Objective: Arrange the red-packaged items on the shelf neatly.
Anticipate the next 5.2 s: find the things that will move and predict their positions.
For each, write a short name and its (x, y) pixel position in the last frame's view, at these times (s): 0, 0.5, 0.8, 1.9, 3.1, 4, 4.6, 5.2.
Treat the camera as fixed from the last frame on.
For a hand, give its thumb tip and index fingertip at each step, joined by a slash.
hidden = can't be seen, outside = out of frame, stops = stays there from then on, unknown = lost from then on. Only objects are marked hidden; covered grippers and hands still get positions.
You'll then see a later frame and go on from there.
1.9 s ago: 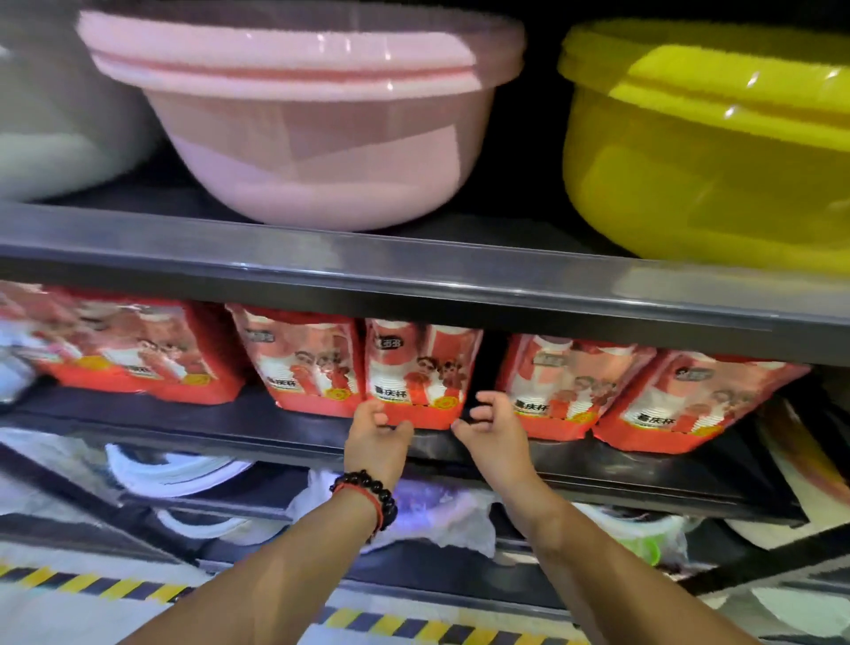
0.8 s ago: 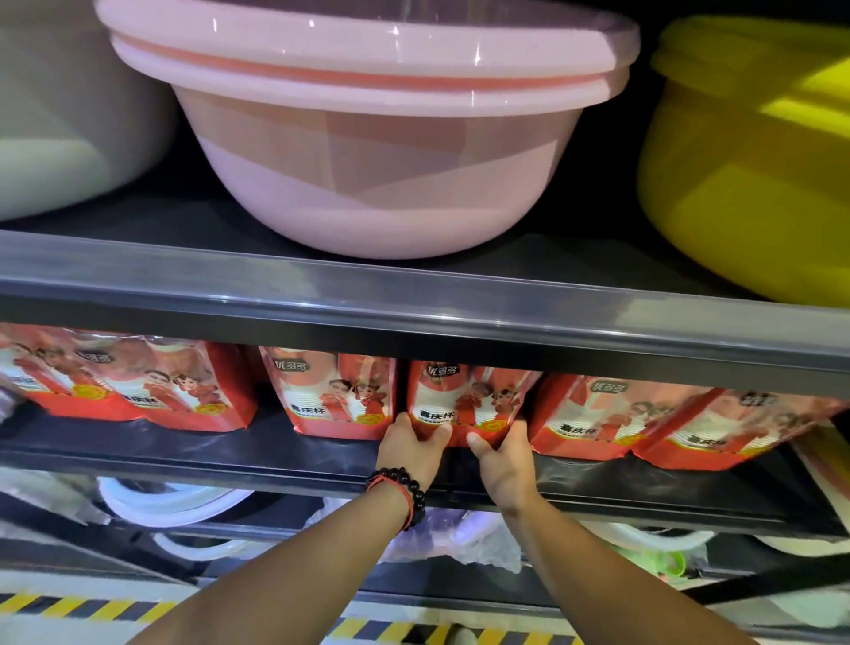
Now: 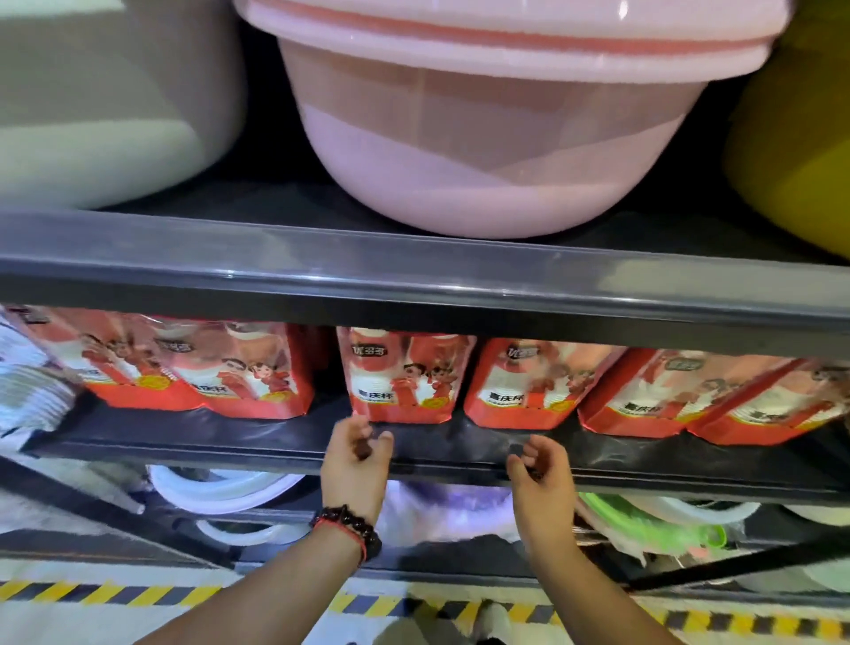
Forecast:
red pack of paper cups: (402, 375) (407, 374) (410, 373) (421, 375) stops
red pack of paper cups: (228, 368) (228, 368) (228, 368) (228, 368) (228, 368) (228, 368) (256, 358) (280, 354)
left hand: (387, 437)/(375, 426) (386, 400)/(371, 403) (396, 403)/(384, 397) (418, 406)/(392, 384) (501, 417)/(496, 417) (393, 452)/(379, 446) (236, 380)/(213, 387) (247, 374)/(233, 379)
right hand: (509, 460)/(523, 443) (423, 414)/(436, 401) (422, 411)/(440, 402) (419, 417)/(462, 396) (508, 416)/(557, 406) (508, 450)/(512, 448) (265, 413)/(282, 392) (281, 405)/(304, 389)

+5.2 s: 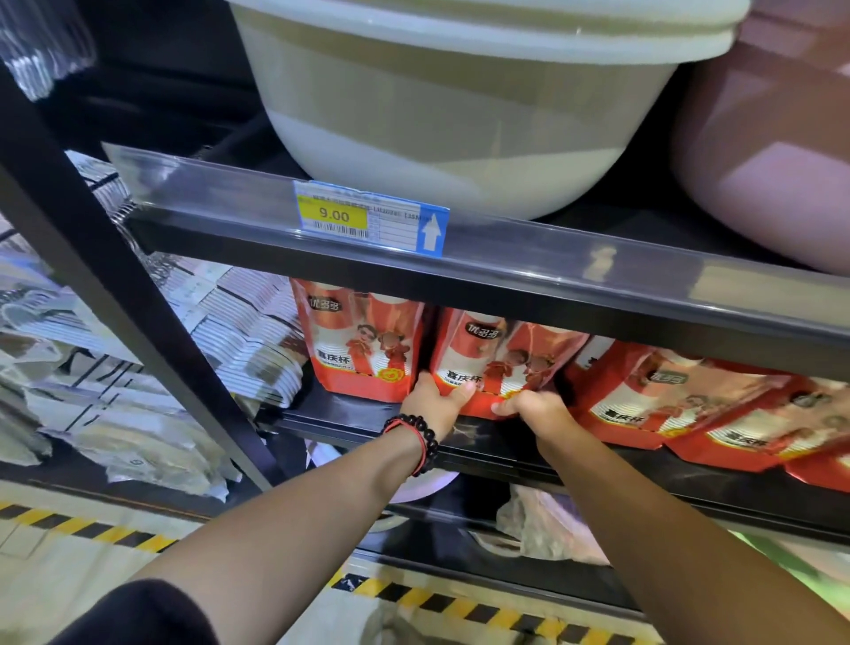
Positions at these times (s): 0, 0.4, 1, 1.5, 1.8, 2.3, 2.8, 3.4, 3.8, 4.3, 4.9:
left hand: (472, 378)/(435, 377) (453, 400)/(435, 397) (352, 366)/(331, 348) (346, 351)/(332, 352) (377, 392)/(366, 394) (473, 386)/(460, 402) (468, 382)/(450, 403) (523, 431)/(500, 435) (526, 427)/(528, 432) (495, 423)/(512, 431) (548, 473)/(562, 475)
right hand: (490, 411)/(500, 396) (496, 414)/(521, 400) (367, 397)/(404, 369) (381, 375)/(393, 377) (417, 431)/(413, 436) (489, 403)/(510, 394) (497, 401)/(510, 392) (580, 441)/(583, 448) (602, 461)/(602, 436) (606, 471)/(601, 436) (728, 497)/(708, 469)

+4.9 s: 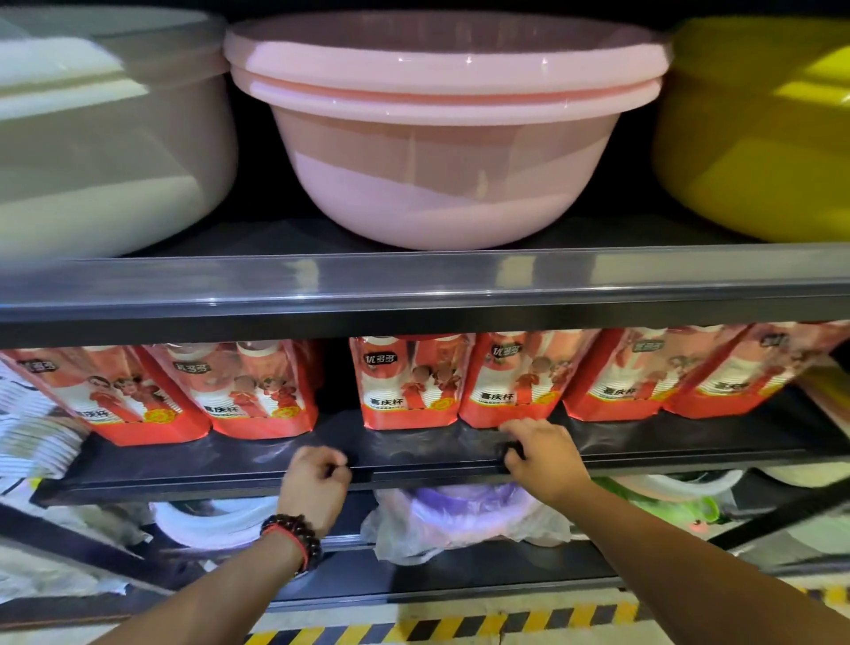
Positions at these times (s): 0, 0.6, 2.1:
left hand: (338, 473)/(347, 472) (438, 462)/(437, 445) (483, 456)/(476, 427)
right hand: (510, 452)/(500, 430) (549, 442)/(541, 428) (710, 446)/(714, 422)

